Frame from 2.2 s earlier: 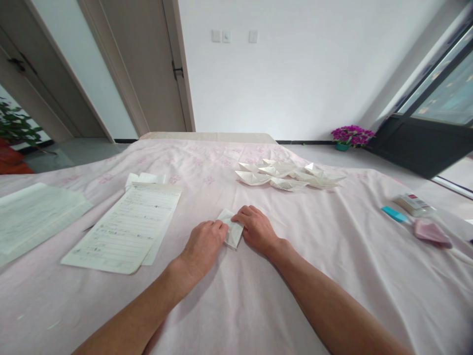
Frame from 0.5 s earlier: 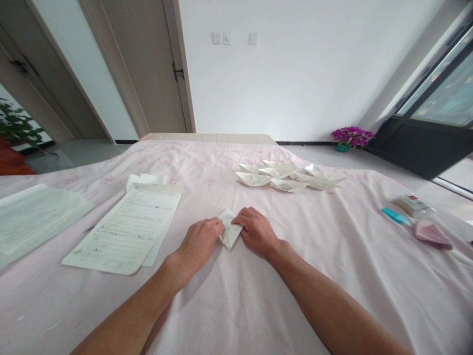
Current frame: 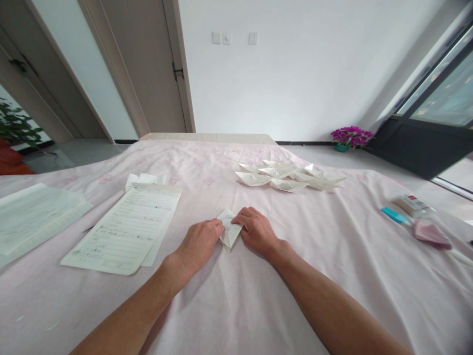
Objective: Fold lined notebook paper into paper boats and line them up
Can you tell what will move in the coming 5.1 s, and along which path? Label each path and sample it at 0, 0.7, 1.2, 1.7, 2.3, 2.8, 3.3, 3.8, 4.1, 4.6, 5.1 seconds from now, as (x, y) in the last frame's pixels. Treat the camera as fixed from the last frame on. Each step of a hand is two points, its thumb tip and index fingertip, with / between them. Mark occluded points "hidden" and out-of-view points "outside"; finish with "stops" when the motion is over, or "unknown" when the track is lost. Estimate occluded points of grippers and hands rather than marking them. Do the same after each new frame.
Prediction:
left hand: (216, 231)/(223, 234) (216, 231)/(224, 233) (215, 232)/(224, 232) (215, 235)/(226, 230) (217, 231)/(226, 228) (217, 230)/(223, 231) (211, 234)/(220, 230) (212, 228)/(214, 227) (208, 228)/(208, 231) (213, 227)/(210, 230) (210, 220)/(208, 223)
right hand: (245, 227)/(232, 226) (245, 227)/(232, 227) (244, 227)/(232, 226) (244, 227)/(232, 225) (243, 227)/(233, 226) (244, 230)/(233, 228) (244, 222)/(238, 221) (245, 224)/(240, 226) (247, 223)/(247, 226) (244, 220)/(248, 225) (246, 217)/(249, 225)

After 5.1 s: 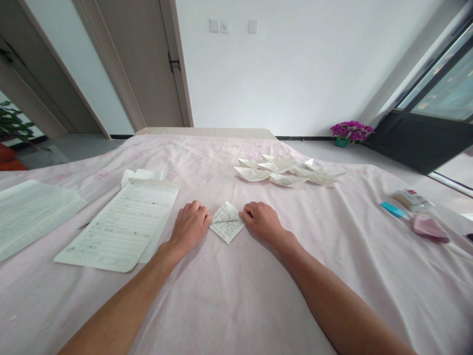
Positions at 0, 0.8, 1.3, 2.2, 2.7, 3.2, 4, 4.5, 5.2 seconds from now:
small folded notebook paper: (227, 222) (230, 224) (231, 225) (229, 225) (231, 204) (233, 215) (231, 219) (233, 224) (231, 216)
left hand: (208, 216)/(206, 219) (210, 224)/(230, 216) (215, 225)/(231, 218) (223, 219)/(233, 210) (228, 207)/(224, 204) (222, 217)/(223, 218) (214, 218)/(222, 220) (223, 228)/(221, 232) (219, 221)/(215, 228)
right hand: (245, 212)/(248, 220) (244, 214)/(249, 214) (239, 215)/(241, 207) (254, 212)/(248, 205) (239, 214)/(240, 201) (245, 219)/(238, 218) (241, 217)/(231, 213) (242, 220)/(235, 219) (242, 216)/(247, 225)

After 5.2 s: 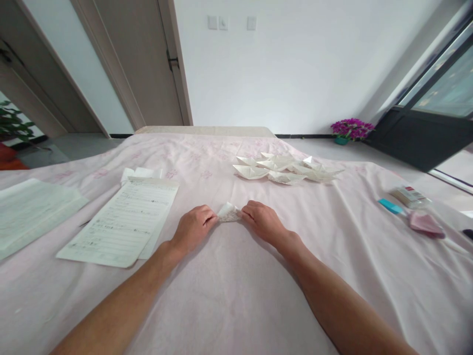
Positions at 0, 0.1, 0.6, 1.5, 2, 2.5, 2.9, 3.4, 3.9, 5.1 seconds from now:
left hand: (218, 218)/(214, 224) (217, 216)/(213, 224) (214, 217)/(212, 223) (213, 219)/(213, 224) (212, 219)/(224, 212) (220, 221)/(233, 213) stops
right hand: (240, 213)/(245, 222) (240, 211)/(244, 220) (239, 209)/(243, 214) (238, 209)/(243, 212) (239, 209)/(242, 211) (239, 208)/(241, 208) (241, 208)/(241, 207) (243, 206)/(239, 204) (242, 209)/(235, 208) (242, 208)/(235, 207)

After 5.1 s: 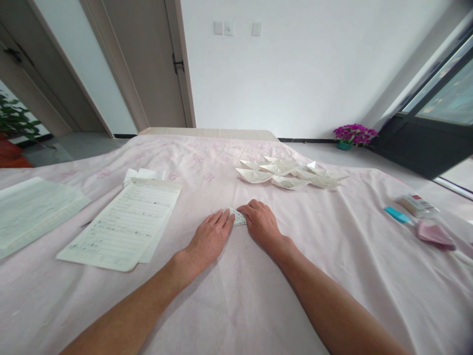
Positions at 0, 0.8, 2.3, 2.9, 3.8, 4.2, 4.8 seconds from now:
left hand: (221, 228)/(233, 217) (222, 230)/(234, 218) (208, 241)/(212, 228) (231, 230)/(234, 214) (233, 237)/(237, 219) (224, 227)/(234, 219) (224, 226)/(233, 219)
right hand: (245, 213)/(238, 211) (245, 212)/(238, 211) (245, 212)/(243, 202) stops

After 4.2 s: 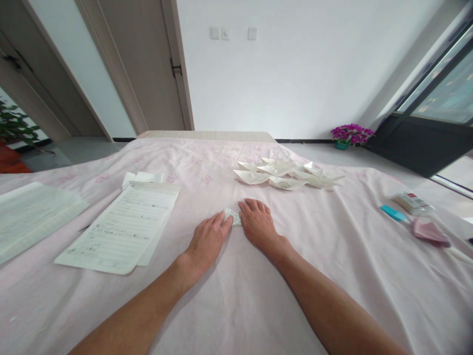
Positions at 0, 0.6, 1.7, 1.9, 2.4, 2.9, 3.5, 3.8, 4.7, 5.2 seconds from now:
small folded notebook paper: (232, 217) (232, 217) (229, 206) (236, 208) (237, 209) (232, 211) (230, 220) (231, 223) (229, 225) (227, 226)
left hand: (222, 228)/(232, 221) (221, 227)/(231, 220) (214, 220)/(223, 204) (223, 223)/(232, 207) (230, 220)/(236, 210) (227, 217)/(233, 211) (220, 219)/(230, 211) (223, 221)/(228, 213) (216, 228)/(229, 220) (221, 236)/(229, 224)
right hand: (242, 213)/(239, 204) (242, 213)/(239, 204) (229, 216)/(238, 194) (230, 215)/(236, 195) (236, 219)/(237, 193) (237, 221)/(230, 197) (235, 217)/(234, 207) (235, 220)/(234, 209) (235, 227)/(233, 229) (230, 230)/(229, 234)

